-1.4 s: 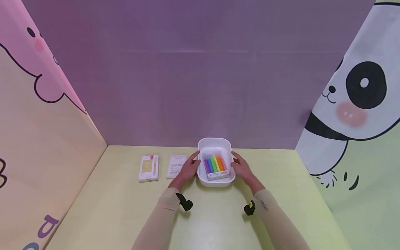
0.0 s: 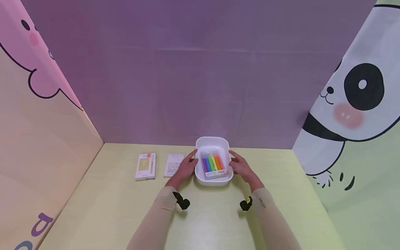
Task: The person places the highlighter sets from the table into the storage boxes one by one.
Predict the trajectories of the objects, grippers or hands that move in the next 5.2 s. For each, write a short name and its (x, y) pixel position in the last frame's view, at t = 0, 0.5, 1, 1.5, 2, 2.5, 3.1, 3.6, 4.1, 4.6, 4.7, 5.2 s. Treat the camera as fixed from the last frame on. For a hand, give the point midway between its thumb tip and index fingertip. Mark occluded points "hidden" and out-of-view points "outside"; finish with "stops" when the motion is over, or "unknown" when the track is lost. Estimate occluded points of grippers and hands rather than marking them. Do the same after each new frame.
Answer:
left hand: (192, 153) (190, 150) (190, 151) (189, 154) (186, 156) (185, 159) (181, 161) (178, 162) (175, 164) (172, 164) stops

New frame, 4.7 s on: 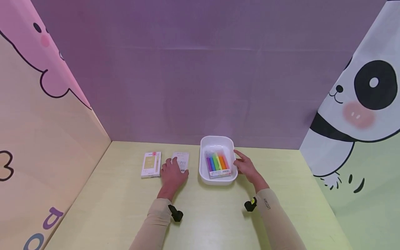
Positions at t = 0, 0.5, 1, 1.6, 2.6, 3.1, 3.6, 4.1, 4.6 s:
white highlighter box with printed text and barcode: (179, 163) (179, 163) (179, 163) (180, 163) (179, 161) (180, 161) (181, 160) (179, 157) (180, 155)

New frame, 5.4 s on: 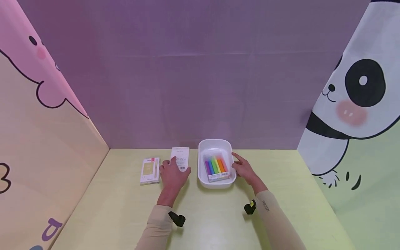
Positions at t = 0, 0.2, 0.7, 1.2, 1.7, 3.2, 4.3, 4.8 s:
white highlighter box with printed text and barcode: (179, 159) (179, 159) (182, 157) (183, 157) (187, 157) (196, 157) (203, 157) (206, 157)
left hand: (178, 162) (177, 162) (179, 160) (181, 160) (185, 160) (192, 160) (199, 161) (202, 161)

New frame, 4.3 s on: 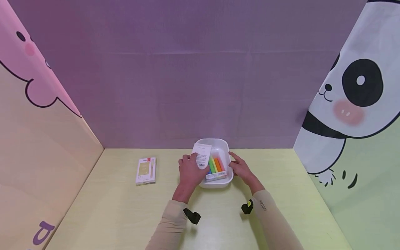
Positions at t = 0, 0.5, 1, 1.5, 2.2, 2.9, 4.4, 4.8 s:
white highlighter box with printed text and barcode: (201, 156) (204, 156) (206, 157) (209, 159) (211, 159) (213, 167) stops
left hand: (197, 159) (199, 160) (201, 161) (204, 162) (206, 163) (206, 160) (190, 166) (185, 166)

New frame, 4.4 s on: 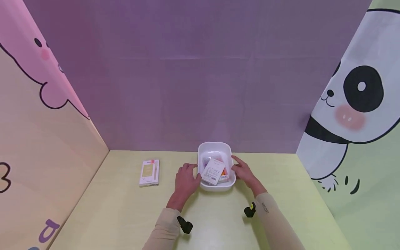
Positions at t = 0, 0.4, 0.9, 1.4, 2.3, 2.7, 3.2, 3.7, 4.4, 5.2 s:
left hand: (192, 168) (188, 168) (179, 169) (174, 168) (169, 169) (168, 169) (163, 170) (159, 171) (154, 171) (152, 172)

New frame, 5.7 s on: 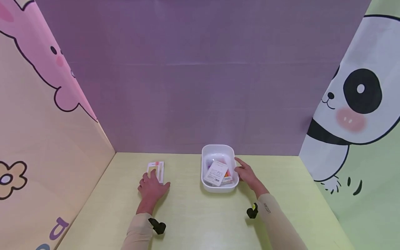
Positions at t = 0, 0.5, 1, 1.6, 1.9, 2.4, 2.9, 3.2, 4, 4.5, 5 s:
white and pink highlighter box with yellow panel: (154, 174) (154, 174) (154, 173) (154, 174) (155, 173) (156, 172) (160, 170) (162, 169) (170, 165) (174, 163) (178, 162)
left hand: (157, 175) (156, 174) (154, 174) (153, 175) (153, 174) (155, 173) (159, 171) (161, 170) (168, 167) (172, 165) (175, 164)

